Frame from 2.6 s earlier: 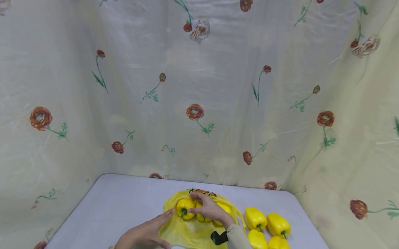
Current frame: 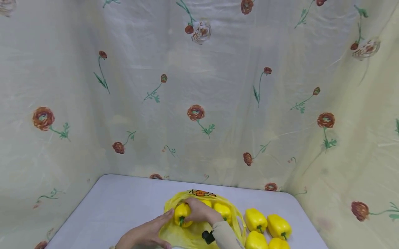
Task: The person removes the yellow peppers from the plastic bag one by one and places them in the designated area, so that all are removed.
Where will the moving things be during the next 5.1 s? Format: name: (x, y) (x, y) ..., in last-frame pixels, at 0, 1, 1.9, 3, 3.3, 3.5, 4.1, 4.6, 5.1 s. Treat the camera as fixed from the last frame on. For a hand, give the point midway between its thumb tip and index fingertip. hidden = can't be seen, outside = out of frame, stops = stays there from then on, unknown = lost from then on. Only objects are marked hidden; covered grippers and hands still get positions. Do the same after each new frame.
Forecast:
yellow bell pepper: (183, 215) (179, 224) (179, 225) (181, 227) (183, 227) (184, 229) (191, 229) (198, 227) (208, 222)
right hand: (188, 206) (184, 214) (185, 215) (188, 216) (189, 217) (190, 217) (196, 217) (203, 214) (213, 210)

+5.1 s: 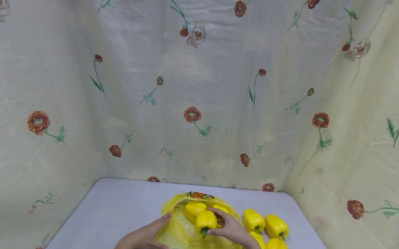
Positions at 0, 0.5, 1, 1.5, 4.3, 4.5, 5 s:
yellow bell pepper: (206, 223) (220, 216) (236, 212) (255, 210) hidden hidden hidden
right hand: (210, 211) (225, 204) (239, 201) (258, 200) unknown

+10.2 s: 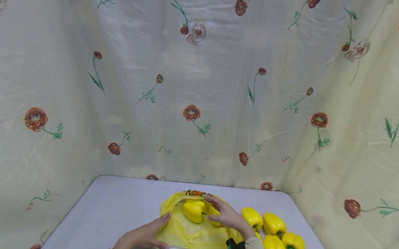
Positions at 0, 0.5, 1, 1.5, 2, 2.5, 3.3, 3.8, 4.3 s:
yellow bell pepper: (194, 211) (194, 211) (194, 211) (194, 210) (192, 212) (190, 216) (187, 218) stops
right hand: (208, 200) (205, 199) (201, 199) (200, 200) (199, 202) (195, 205) (191, 207) stops

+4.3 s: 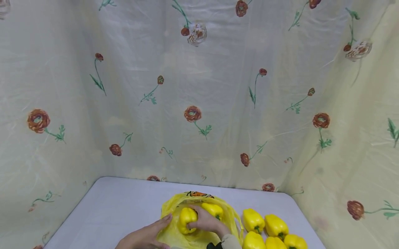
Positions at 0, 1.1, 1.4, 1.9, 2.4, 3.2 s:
yellow bell pepper: (188, 221) (192, 221) (194, 222) (197, 224) (204, 226) (222, 229)
right hand: (192, 210) (196, 210) (197, 211) (200, 214) (207, 218) (223, 219)

